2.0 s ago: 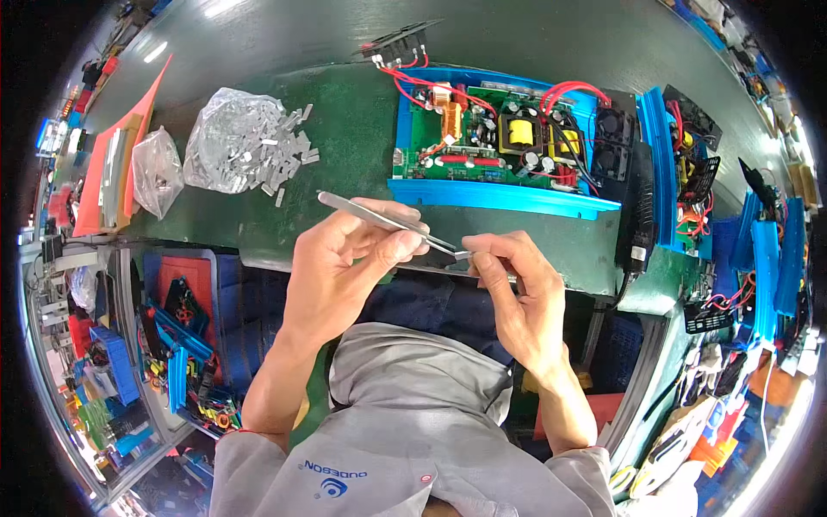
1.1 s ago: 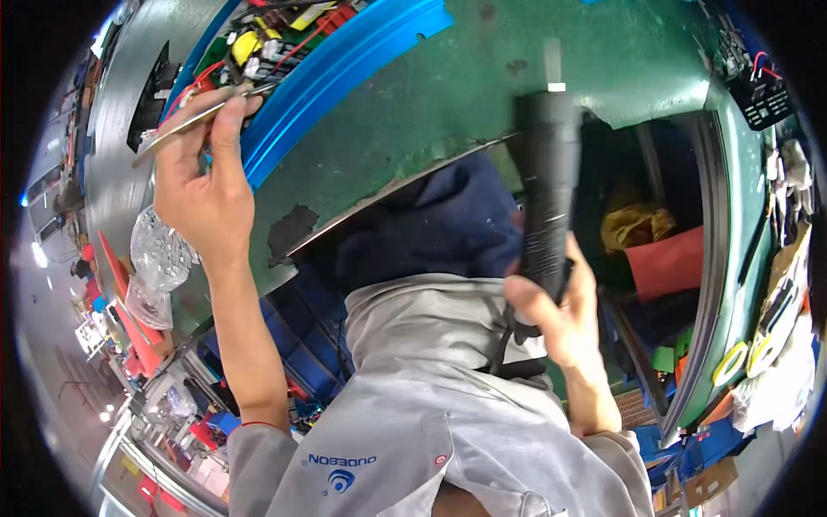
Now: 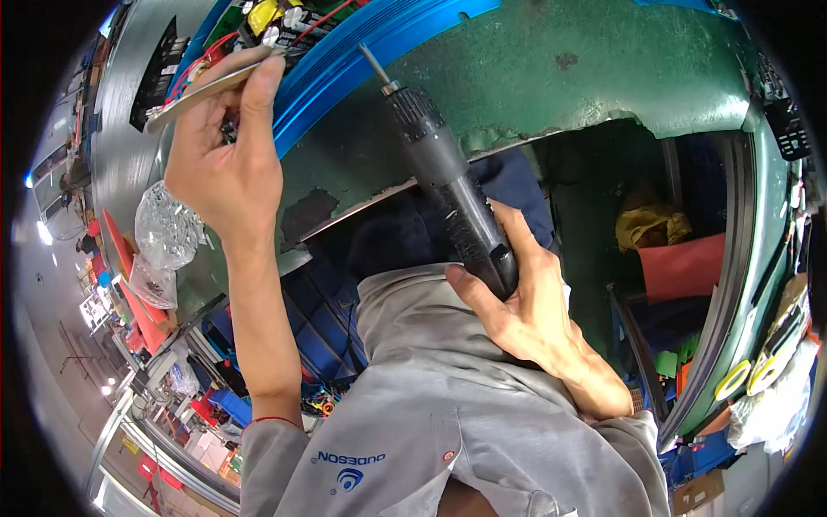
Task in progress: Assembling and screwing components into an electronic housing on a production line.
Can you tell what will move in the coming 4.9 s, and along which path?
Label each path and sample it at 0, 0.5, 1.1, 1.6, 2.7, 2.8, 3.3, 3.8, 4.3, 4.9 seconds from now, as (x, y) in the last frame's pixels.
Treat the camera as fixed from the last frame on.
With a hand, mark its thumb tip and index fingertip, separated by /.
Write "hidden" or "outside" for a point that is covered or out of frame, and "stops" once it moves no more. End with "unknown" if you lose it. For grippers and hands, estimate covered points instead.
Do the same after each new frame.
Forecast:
metal tweezers: (213, 88) (231, 89) (271, 114) (275, 151) (315, 2) outside (312, 135) (354, 123) (282, 124) (215, 212)
black electric screwdriver: (452, 187) (451, 177) (471, 217) (499, 217) (471, 211) (470, 213) (470, 205) (476, 209) (533, 204) (518, 218)
blue housing with circuit board: (317, 45) (317, 45) (317, 45) (317, 45) (349, 29) (332, 30) (328, 43) stops
left hand: (266, 65)/(252, 51) (276, 70)/(266, 69) (310, 100)/(279, 79) (318, 117)/(288, 88) (301, 36)/(276, 54) (296, 13)/(281, 43) (329, 160)/(299, 99) (343, 118)/(341, 68) (293, 142)/(264, 108) (184, 163)/(187, 166)
right hand: (453, 275)/(471, 207) (457, 262)/(486, 192) (550, 239)/(490, 259) (586, 226)/(494, 287) (536, 260)/(489, 263) (536, 259)/(486, 262) (525, 265)/(494, 259) (557, 237)/(501, 249) (615, 231)/(552, 234) (592, 234)/(539, 222)

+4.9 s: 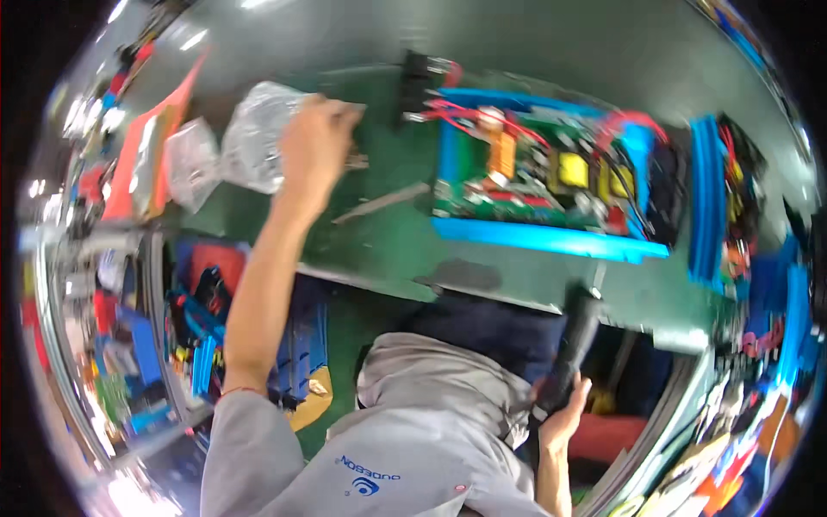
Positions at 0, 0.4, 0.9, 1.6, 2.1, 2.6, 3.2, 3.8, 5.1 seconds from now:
black electric screwdriver: (571, 352) (521, 334) (520, 325) (526, 323) (527, 353) (535, 359) (533, 355) (569, 351) (514, 318)
small metal clamp plate: (358, 107) (424, 125) (546, 178) (557, 202) (564, 217) hidden hidden hidden hidden
left hand: (354, 115)/(344, 117) (345, 78)/(335, 80) (538, 183)/(545, 165) (543, 187)/(547, 180) (544, 222)/(549, 211) (546, 225)/(553, 212) (540, 243)/(559, 209) (529, 222)/(537, 198) (508, 179)/(519, 170)
right hand: (589, 377)/(552, 357) (545, 370)/(517, 344) (548, 359)/(510, 340) (560, 351)/(505, 347) (564, 359)/(492, 360) (567, 366)/(494, 380) (569, 377)/(507, 369) (598, 374)/(545, 358) (535, 355)/(518, 334)

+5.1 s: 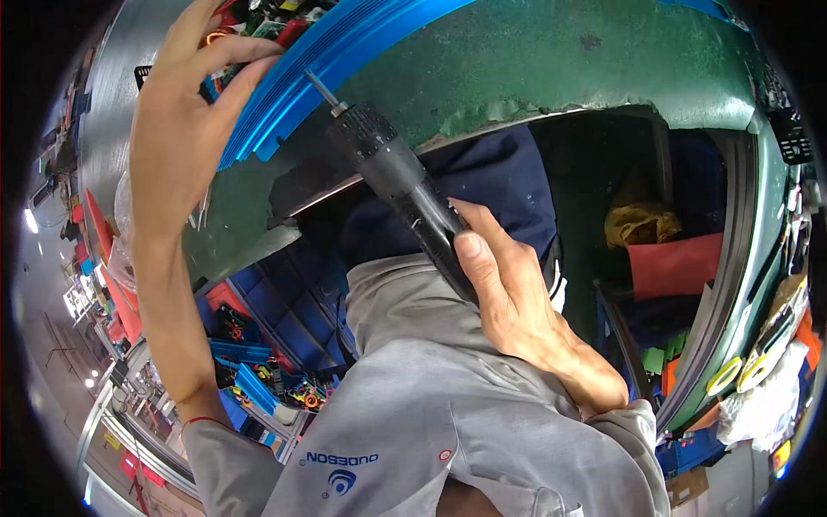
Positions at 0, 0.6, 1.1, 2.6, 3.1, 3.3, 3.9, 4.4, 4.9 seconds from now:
black electric screwdriver: (407, 196) (419, 209) (429, 226) (517, 210) (409, 216) (396, 218) (394, 215) (426, 247) (440, 252)
blue housing with circuit board: (310, 39) (310, 39) (310, 39) (310, 39) (310, 39) (310, 39) (310, 39) (310, 39) outside
small metal clamp plate: hidden hidden hidden hidden hidden (144, 147) (261, 83) (279, 93) hidden
left hand: (249, 70)/(255, 50) (259, 69)/(277, 48) (280, 92)/(286, 72) (171, 156)/(170, 156) (152, 144)/(152, 139) (144, 163)/(141, 160) (230, 95)/(232, 79) (259, 126)/(259, 109) (271, 159)/(266, 110)
right hand: (458, 234)/(442, 210) (486, 187)/(392, 243) (492, 230)/(426, 250) (554, 233)/(505, 217) (455, 253)/(439, 224) (443, 252)/(432, 224) (450, 224)/(405, 233) (475, 241)/(413, 277) (475, 246)/(428, 274)

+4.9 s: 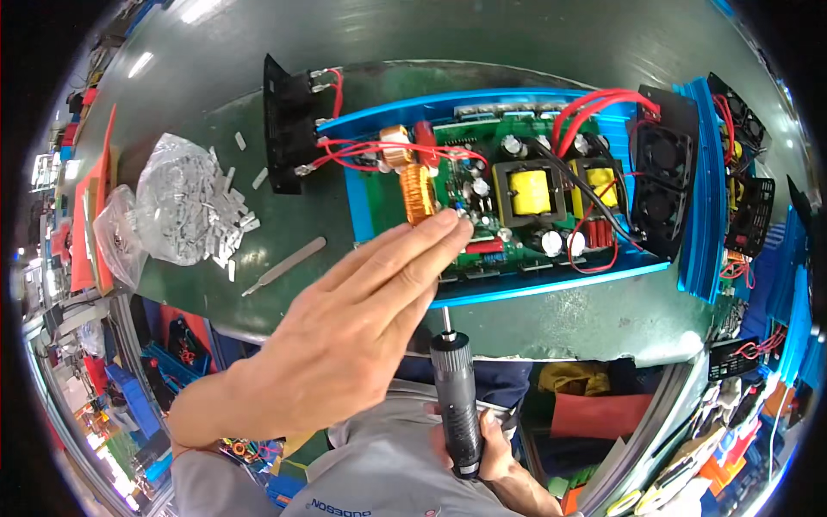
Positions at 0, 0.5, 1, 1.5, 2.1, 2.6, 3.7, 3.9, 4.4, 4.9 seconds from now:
metal tweezers: (286, 265) (286, 265) (286, 265) (286, 265) (286, 265) (286, 265) (291, 266) (218, 282) (244, 255) (259, 252)
black electric screwdriver: (456, 403) (486, 398) (515, 395) (568, 406) (704, 287) stops
blue housing with circuit board: (514, 194) (533, 64) (226, 20) stops
blue housing with circuit board: (718, 191) (718, 191) (687, 188) (657, 201) (526, 194) (519, 194) (501, 175) stops
black socket end panel: (751, 216) (751, 216) (750, 218) (726, 237) (592, 239) (622, 248) (694, 200) stops
small metal clamp plate: (240, 141) (240, 141) (240, 141) (240, 141) (240, 141) (240, 141) (240, 141) (240, 141) (242, 138) (278, 218)
left hand: (407, 325)/(424, 285) (451, 85)/(433, 63) (712, 163)/(665, 175) (676, 166)/(634, 190) (500, 241)/(494, 250) (492, 251)/(496, 268) (283, 280)/(272, 266) (225, 287)/(216, 275) (252, 262)/(253, 249) (263, 264)/(268, 247)
right hand: (486, 409)/(428, 407) (514, 430)/(482, 397) (534, 426)/(503, 397) (577, 442)/(545, 395) (671, 325)/(694, 296) (663, 254)/(658, 242) (622, 290)/(640, 270) (604, 296)/(620, 266) (268, 151)/(259, 141) (278, 147)/(278, 134)

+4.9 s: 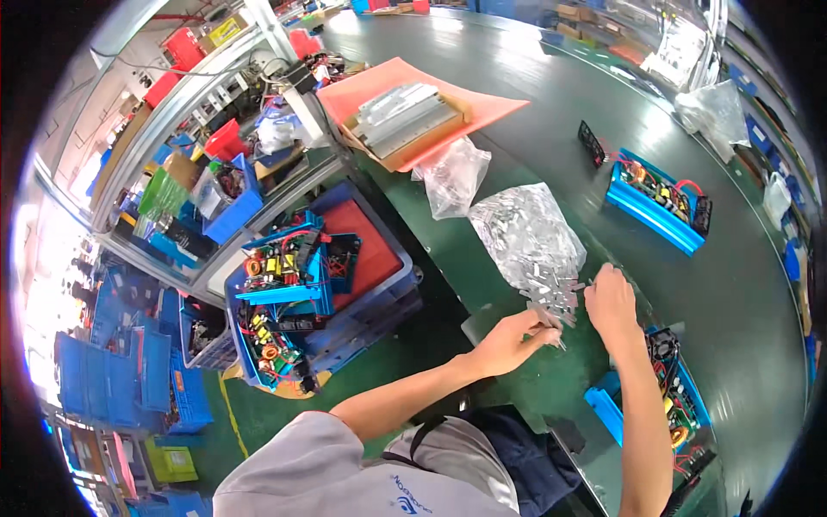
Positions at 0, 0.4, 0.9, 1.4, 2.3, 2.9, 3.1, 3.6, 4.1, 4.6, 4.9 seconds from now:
metal tweezers: (548, 324) (573, 360) (617, 427) (644, 402) (645, 386) (629, 414) (619, 433) (607, 441) hidden hidden hidden
black electric screwdriver: (687, 489) (687, 489) (687, 489) (653, 512) (563, 473) (557, 490) (553, 500) (547, 507) (538, 493) (544, 493) (536, 491)
small metal clamp plate: (605, 340) (606, 412) (619, 464) (645, 434) (637, 406) hidden hidden hidden hidden hidden hidden
left hand: (548, 334)/(552, 328) (570, 369)/(577, 359) (612, 435)/(614, 425) (639, 410)/(645, 403) (643, 402)/(652, 391) (629, 422)/(635, 421) (617, 437)/(634, 434) (611, 438)/(629, 438) (606, 458)/(629, 449) (616, 428)/(631, 428) (614, 424)/(633, 424)
right hand: (591, 289)/(595, 282) (606, 420)/(603, 410) (622, 472)/(625, 464) outside (521, 494)/(543, 481) (549, 515)/(516, 495) outside/(511, 509) outside/(493, 512) (509, 514)/(498, 499) (517, 513)/(507, 501) (510, 514)/(504, 497)

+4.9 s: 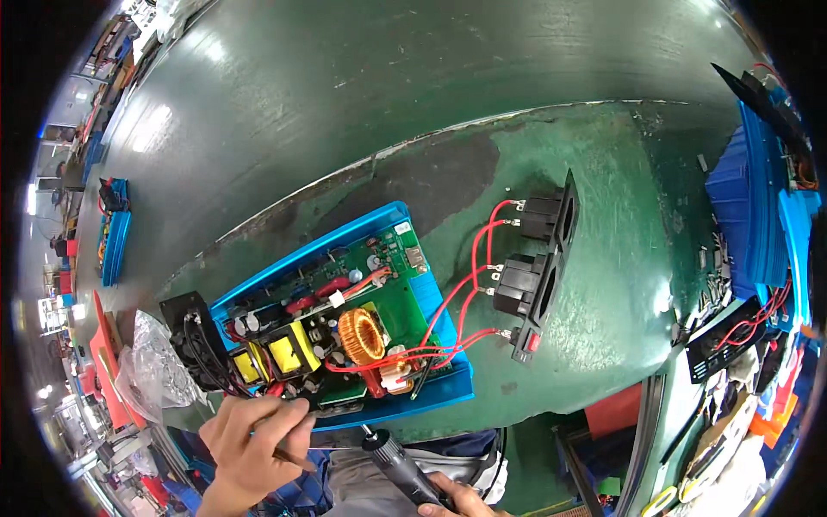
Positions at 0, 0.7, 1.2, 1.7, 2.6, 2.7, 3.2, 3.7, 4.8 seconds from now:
metal tweezers: hidden (404, 218) (425, 223) (365, 456) (242, 413) (241, 402) (237, 395) stops
black electric screwdriver: (406, 474) (411, 471) (430, 468) (429, 471) (497, 434) (488, 439) (386, 469) (363, 477) (354, 477)
blue housing with circuit board: (329, 330) (348, 332) (330, 343) (294, 339) stops
left hand: (299, 417)/(296, 406) (400, 221)/(408, 211) (391, 247)/(371, 213) (343, 427)/(337, 398) (246, 417)/(235, 412) (240, 408)/(228, 400) (180, 351)/(180, 340) (238, 401)/(237, 372) (251, 368)/(249, 351)
right hand: (413, 510)/(414, 482) (415, 511)/(416, 487) (430, 504)/(427, 483) (466, 493)/(427, 477) (533, 453)/(501, 427) (528, 455)/(491, 428) (428, 486)/(419, 449) (402, 479)/(395, 446) (392, 472)/(377, 457)

